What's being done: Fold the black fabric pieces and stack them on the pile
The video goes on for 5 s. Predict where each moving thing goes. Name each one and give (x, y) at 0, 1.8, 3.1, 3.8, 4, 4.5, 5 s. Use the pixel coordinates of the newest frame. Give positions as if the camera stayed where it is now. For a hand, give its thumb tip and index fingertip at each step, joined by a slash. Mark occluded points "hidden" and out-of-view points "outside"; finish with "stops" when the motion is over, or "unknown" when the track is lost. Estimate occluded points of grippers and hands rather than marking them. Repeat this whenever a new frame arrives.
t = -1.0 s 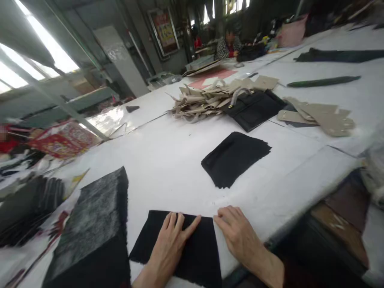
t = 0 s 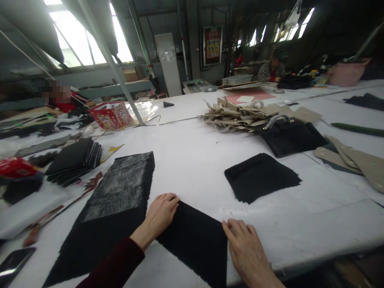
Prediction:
black fabric piece: (193, 240) (260, 176) stops
black fabric piece: (96, 244) (97, 244) hidden (188, 258) (195, 255) (186, 254) (183, 245)
left hand: (175, 205)/(181, 200) (127, 219)/(129, 221) unknown
right hand: (232, 238)/(221, 225) (211, 197)/(208, 191) (146, 218)/(142, 214) (219, 239)/(215, 232) (207, 221)/(206, 216) (190, 217)/(185, 212) (190, 221)/(183, 212)

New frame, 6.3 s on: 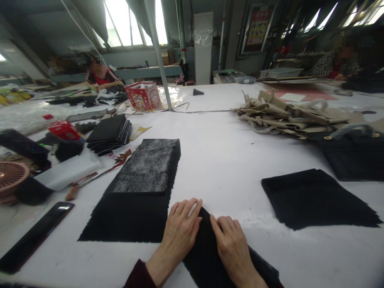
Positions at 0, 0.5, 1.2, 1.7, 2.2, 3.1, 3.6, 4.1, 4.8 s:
black fabric piece: (214, 256) (222, 280) outside outside outside outside outside outside outside
left hand: (198, 218)/(204, 203) (197, 224)/(210, 212) (201, 232)/(218, 219) (207, 239)/(230, 229) (215, 245)/(242, 240) (230, 259)/(262, 258) (235, 263)/(266, 263) (222, 257)/(250, 252) (230, 236)/(224, 239)
right hand: (219, 228)/(210, 216) (220, 228)/(211, 217) (238, 246)/(228, 232) (251, 258)/(240, 243) (263, 270)/(251, 253) outside/(272, 271) outside outside/(276, 272) (270, 281)/(254, 246)

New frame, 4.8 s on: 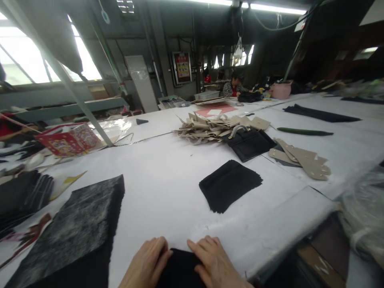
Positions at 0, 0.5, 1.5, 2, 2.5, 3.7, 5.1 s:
black fabric piece: (180, 270) (228, 185) (230, 183) stops
black fabric piece: (75, 274) outside outside outside hidden (150, 278) (147, 274)
left hand: (170, 250)/(167, 256) (211, 185)/(212, 180) (75, 274)/(84, 269) outside unknown
right hand: (205, 268)/(189, 245) (234, 168)/(228, 169) (112, 262)/(98, 269) (108, 257)/(92, 268) (113, 256)/(109, 256) (162, 239)/(154, 234) (161, 240)/(153, 234)

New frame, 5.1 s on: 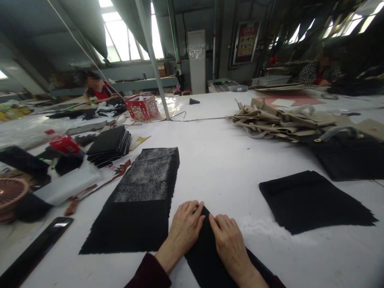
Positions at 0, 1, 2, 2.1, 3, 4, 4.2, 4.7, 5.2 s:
black fabric piece: (213, 256) (214, 261) (218, 268) (217, 266) (219, 267) (220, 268) (220, 268) (218, 269) (224, 251)
left hand: (200, 215)/(205, 203) (196, 219)/(209, 208) (203, 231)/(225, 224) (204, 232)/(226, 226) (214, 242)/(240, 240) (220, 254)/(253, 254) (221, 254)/(254, 253) (197, 228)/(218, 219) (222, 229)/(220, 231)
right hand: (218, 227)/(209, 216) (223, 231)/(213, 220) (244, 255)/(234, 240) (246, 257)/(235, 242) (257, 272)/(248, 255) outside/(261, 271) outside/(270, 279) (259, 283)/(252, 260) (250, 264)/(244, 250)

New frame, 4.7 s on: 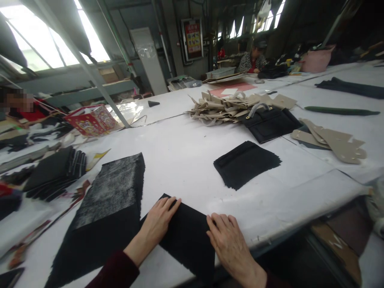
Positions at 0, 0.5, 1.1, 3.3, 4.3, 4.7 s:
black fabric piece: (183, 236) (187, 222) (241, 166) (247, 163) stops
black fabric piece: (96, 248) (96, 248) (96, 248) (178, 236) (176, 229) (176, 229)
left hand: (164, 214)/(182, 200) (183, 206)/(182, 208) (217, 163)/(216, 161) (188, 230)/(195, 228) (163, 207)/(169, 195) (162, 207)/(169, 195)
right hand: (211, 231)/(206, 218) (207, 222)/(201, 214) (251, 145)/(243, 144) (183, 197)/(186, 213) (176, 203)/(170, 199) (175, 204)/(168, 200)

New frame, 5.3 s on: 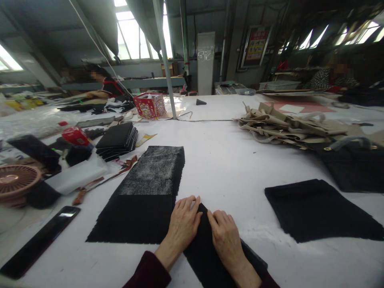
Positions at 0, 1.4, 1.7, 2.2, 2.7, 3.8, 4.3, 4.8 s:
black fabric piece: (212, 250) (225, 274) (224, 274) (224, 276) (227, 275) stops
left hand: (199, 213)/(203, 200) (206, 234)/(223, 223) (210, 237)/(229, 228) (214, 242)/(237, 236) (220, 246)/(245, 241) (235, 263)/(263, 261) (235, 266)/(267, 265) (205, 221)/(215, 218)
right hand: (215, 222)/(207, 213) (237, 244)/(227, 233) (241, 250)/(232, 238) (252, 260)/(241, 246) (263, 269)/(251, 254) (276, 285)/(264, 268) outside/(283, 287) outside/(270, 282)

